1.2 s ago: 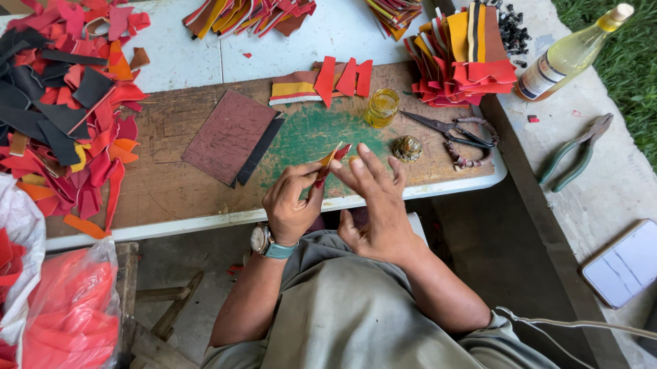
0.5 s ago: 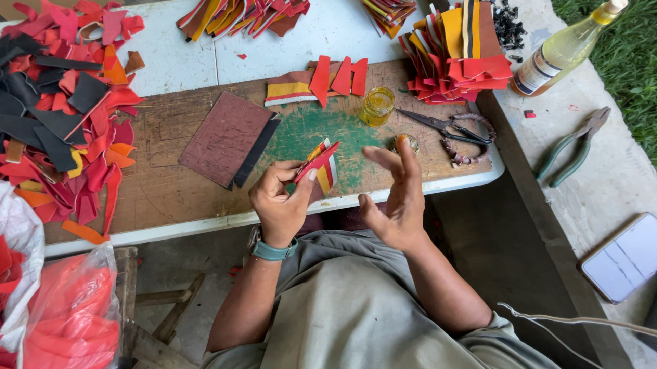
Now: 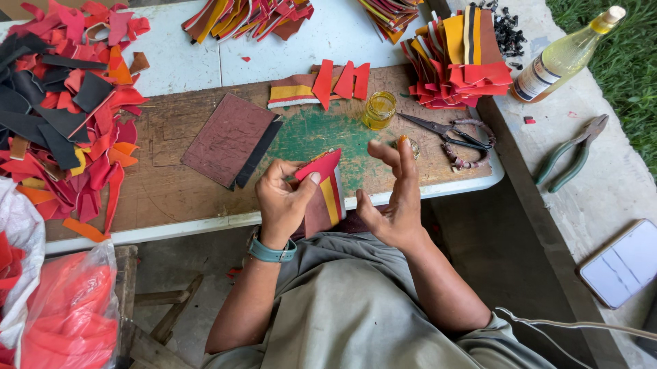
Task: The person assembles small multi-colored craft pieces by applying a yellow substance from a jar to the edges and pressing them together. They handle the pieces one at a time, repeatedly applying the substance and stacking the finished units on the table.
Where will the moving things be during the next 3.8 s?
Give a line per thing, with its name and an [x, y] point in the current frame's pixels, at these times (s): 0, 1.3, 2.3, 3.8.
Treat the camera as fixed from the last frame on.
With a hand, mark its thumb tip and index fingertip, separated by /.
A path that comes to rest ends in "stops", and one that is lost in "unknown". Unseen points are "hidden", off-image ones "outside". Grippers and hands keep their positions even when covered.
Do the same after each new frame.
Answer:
striped craft piece with red end: [322, 189] [301, 135] [302, 88] [280, 79]
left hand: [316, 174]/[305, 172] [289, 148]/[286, 149] [297, 98]/[293, 91] outside
right hand: [358, 193]/[407, 141] [451, 157]/[452, 110] [452, 140]/[399, 102] [434, 143]/[425, 107]

